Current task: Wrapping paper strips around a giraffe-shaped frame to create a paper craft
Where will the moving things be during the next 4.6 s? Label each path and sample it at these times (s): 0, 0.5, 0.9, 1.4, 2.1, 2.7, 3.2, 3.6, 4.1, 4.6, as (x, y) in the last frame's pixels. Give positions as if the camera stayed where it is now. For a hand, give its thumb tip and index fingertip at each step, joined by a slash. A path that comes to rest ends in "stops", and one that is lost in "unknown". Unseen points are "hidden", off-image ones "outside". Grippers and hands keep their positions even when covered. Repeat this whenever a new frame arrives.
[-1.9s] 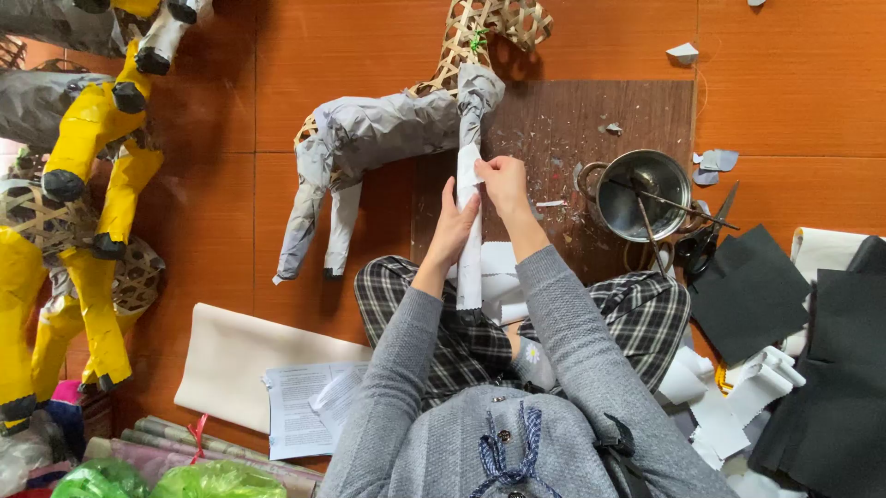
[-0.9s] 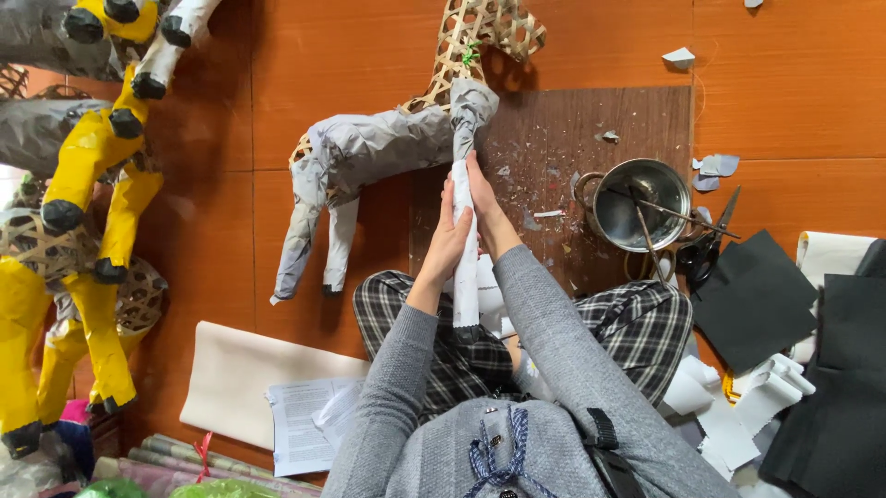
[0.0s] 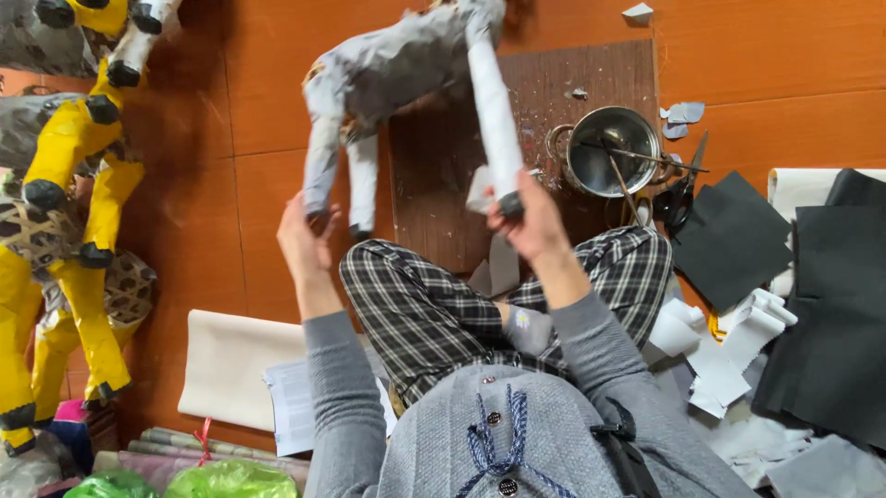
paper-covered bamboo giraffe frame: (408, 66) (428, 100) (423, 116) (393, 190) stops
printed white paper sheet: (327, 382) (327, 382) (327, 382) (327, 382) (351, 403) (358, 380) (458, 354) (464, 357) (482, 358) (494, 350)
left hand: (297, 193)/(303, 192) (415, 229)/(401, 208) (386, 200)/(422, 206) (297, 267)/(298, 257) (343, 407)/(321, 423) (346, 372)/(323, 355) (405, 348)/(406, 337) (443, 350)/(446, 340) (435, 340)/(445, 337) (469, 311)/(472, 309)
right hand: (521, 172)/(507, 174) (634, 159)/(599, 171) (643, 194)/(618, 193) (517, 240)/(517, 239) (469, 275)/(471, 273) (440, 316)/(423, 322) (469, 324)/(463, 316) (492, 329)/(465, 336) (488, 339)/(478, 337) (506, 327)/(522, 336)

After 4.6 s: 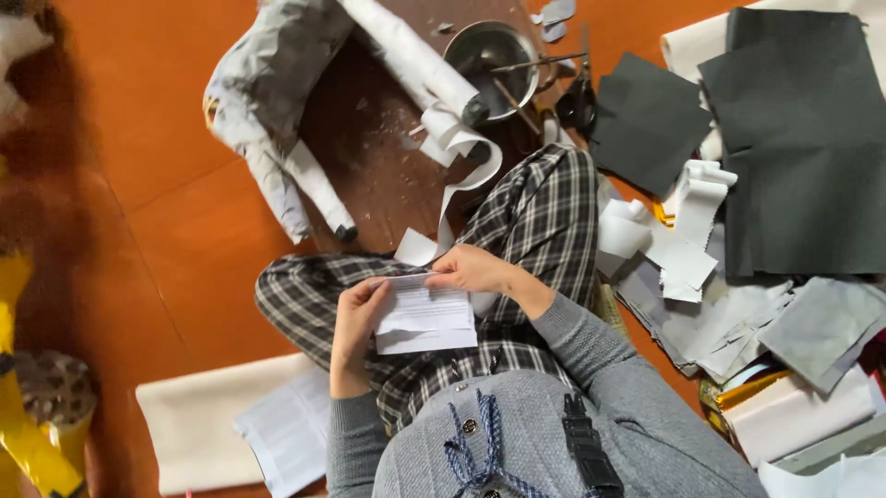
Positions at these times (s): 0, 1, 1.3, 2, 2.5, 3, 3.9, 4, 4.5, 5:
paper-covered bamboo giraffe frame: (293, 62) (293, 62) (270, 55) (272, 68) (279, 76) (277, 79) (262, 93) (259, 94) (261, 108) (260, 111)
printed white paper sheet: (424, 313) (226, 258) (199, 260) (233, 243) (272, 243) (316, 232) (288, 240) (286, 240) (291, 240) (304, 239)
left hand: (390, 284)/(395, 281) (267, 242)/(309, 224) (284, 225)/(291, 222) (285, 215)/(281, 204) (298, 209)/(293, 190) (323, 213)/(303, 198) (318, 213)/(310, 200) (305, 212)/(303, 196) (316, 209)/(314, 207) (316, 209)/(321, 214)
right hand: (427, 286)/(447, 289) (294, 260)/(304, 254) (283, 235)/(290, 233) (288, 221)/(283, 215) (292, 222)/(276, 212) (346, 233)/(337, 203) (306, 216)/(303, 227) (310, 225)/(307, 227) (307, 256)/(291, 208) (320, 247)/(301, 207)

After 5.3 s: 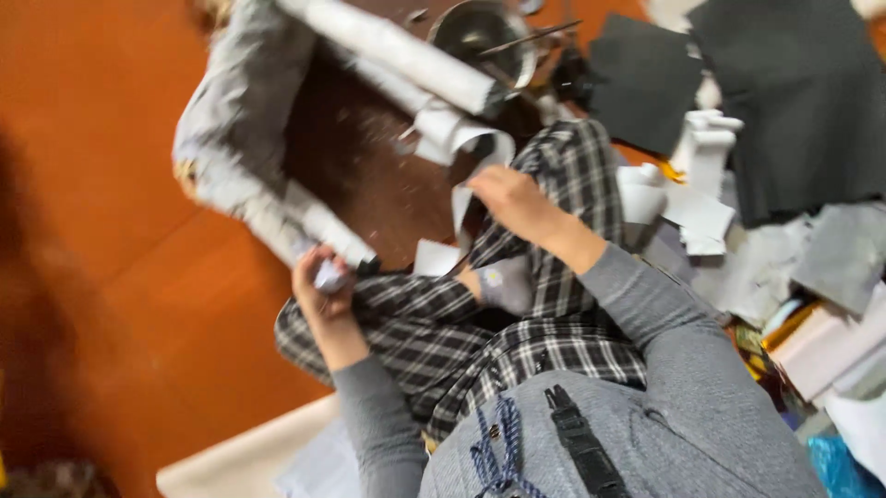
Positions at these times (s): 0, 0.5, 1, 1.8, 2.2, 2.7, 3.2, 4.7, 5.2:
paper-covered bamboo giraffe frame: (249, 97) (324, 48) (328, 46) (259, 96) (239, 120) (229, 153) (229, 153) (227, 133) (220, 128)
printed white paper sheet: (328, 275) (343, 264) (346, 266) (329, 266) (319, 267) (316, 275) (316, 275) hidden hidden
black paper square: (644, 86) (644, 86) (638, 80) (643, 135) (494, 214) (387, 298) (387, 287) (333, 265) (349, 259)
left hand: (317, 250)/(317, 252) (327, 242)/(329, 250) (337, 246)/(328, 216) (321, 253)/(311, 230) (263, 292)/(282, 248) (384, 316)/(389, 314) (347, 313)/(368, 298) (300, 271)/(303, 265) (304, 253)/(281, 241)
right hand: (468, 192)/(464, 188) (612, 118)/(617, 116) (644, 82)/(650, 91) (625, 178)/(620, 153) (492, 265)/(468, 241) (413, 373)/(397, 365) (392, 274)/(386, 258) (313, 269)/(309, 261) (307, 262)/(304, 256)

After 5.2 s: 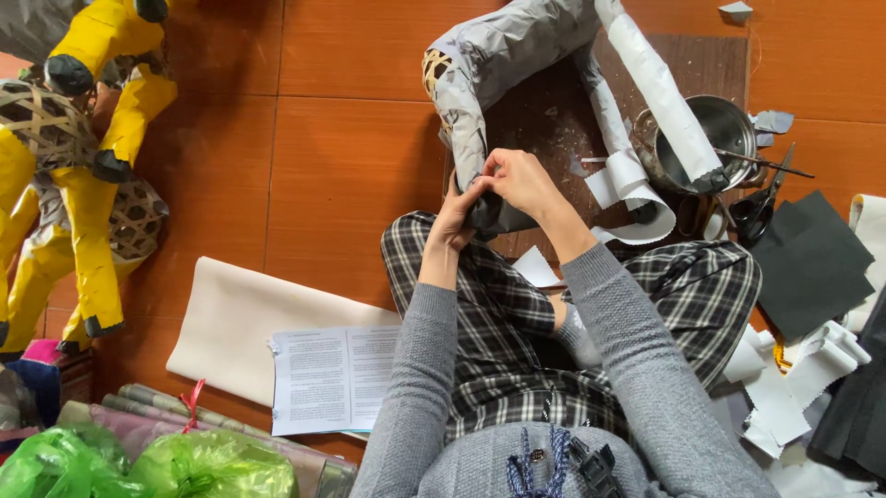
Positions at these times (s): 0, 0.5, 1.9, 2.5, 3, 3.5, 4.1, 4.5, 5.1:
paper-covered bamboo giraffe frame: (519, 41) (512, 51) (499, 67) (496, 70) (522, 57) (527, 50) (520, 50) (532, 39) (527, 45)
long white paper strip: (640, 221) (640, 221) (640, 221) (640, 221) (640, 221) (639, 236) (669, 341) (693, 342) (692, 175)
left hand: (488, 175)/(463, 157) (494, 187)/(468, 167) (488, 175)/(485, 172) (485, 194)/(477, 191) (490, 192)/(489, 192) (486, 189)/(488, 191) (481, 182)/(484, 185) (487, 179)/(488, 184) (489, 188)/(486, 191)
right hand: (483, 184)/(485, 178) (519, 257)/(517, 229) (488, 192)/(490, 192) (480, 234)/(479, 171) (565, 216)/(562, 195) (646, 248)/(640, 235) (747, 352)/(736, 321) (625, 348)/(620, 316) (719, 193)/(727, 157)

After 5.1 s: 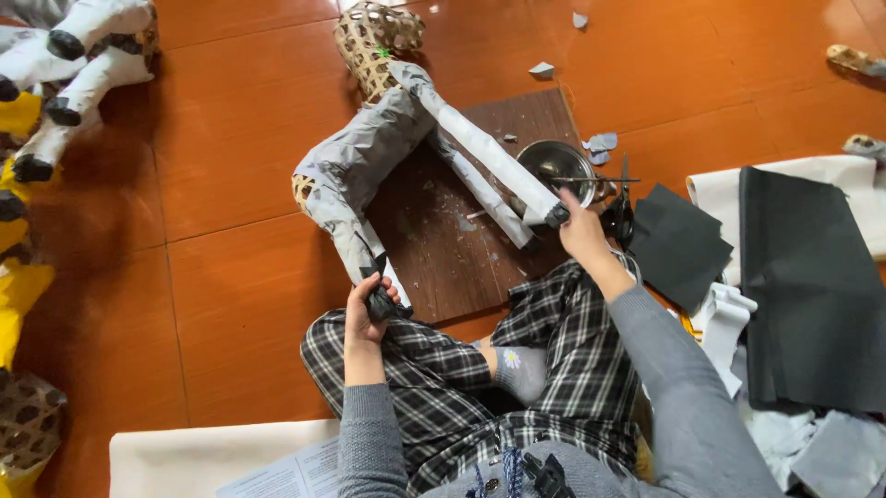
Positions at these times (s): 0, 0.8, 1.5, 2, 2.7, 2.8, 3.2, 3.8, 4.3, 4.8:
long white paper strip: (540, 212) (553, 240) (513, 282) (440, 315) (449, 308) (480, 303) (495, 271) (504, 287) stops
left hand: (379, 275)/(379, 277) (385, 279)/(381, 271) (364, 282)/(358, 273) (342, 283)/(365, 274) (361, 286)/(364, 289) (362, 283)/(367, 286) (364, 295)/(368, 292) (356, 297)/(362, 296) (361, 297)/(360, 282) (356, 281)/(369, 279)
right hand: (563, 220)/(557, 191) (515, 189)/(513, 169) (451, 256)/(437, 237) (367, 322)/(347, 315) (388, 317)/(380, 288) (400, 324)/(394, 330) (418, 276)/(417, 279) (411, 277)/(416, 294) (416, 274)/(424, 285) (407, 274)/(419, 286)

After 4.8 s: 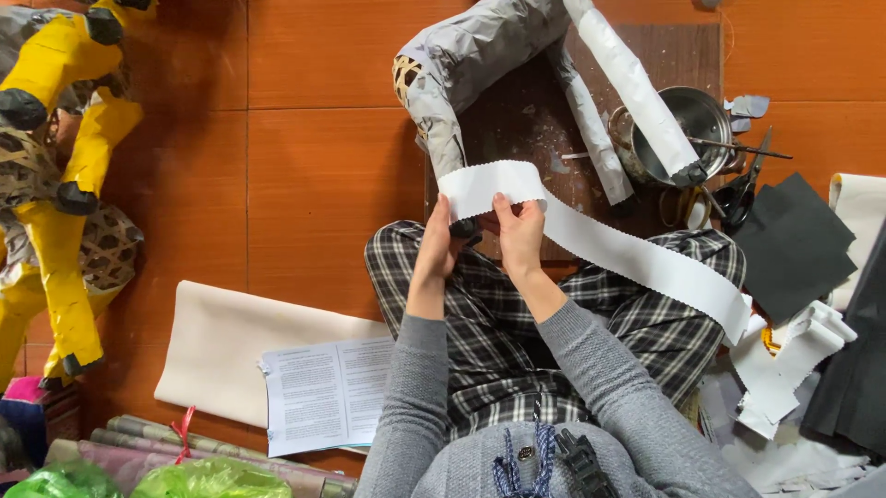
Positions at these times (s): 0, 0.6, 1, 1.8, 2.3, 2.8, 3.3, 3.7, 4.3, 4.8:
long white paper strip: (595, 242) (597, 235) (588, 218) (408, 202) (509, 93) (511, 152) (499, 202) (411, 182) (538, 90) (490, 145)
left hand: (440, 187)/(448, 189) (465, 202)/(455, 190) (439, 196)/(457, 186) (369, 202)/(314, 195) (541, 162)/(543, 110) (466, 193)/(442, 177) (474, 205)/(440, 171) (420, 173)/(353, 170) (475, 149)/(446, 113) (468, 175)/(433, 155)
right hand: (494, 194)/(502, 210) (431, 201)/(459, 158) (434, 189)/(473, 147) (434, 195)/(449, 171) (458, 184)/(481, 180) (552, 157)/(555, 166) (419, 181)/(458, 178) (421, 173)/(431, 160) (469, 153)/(472, 171) (481, 167)/(471, 185)

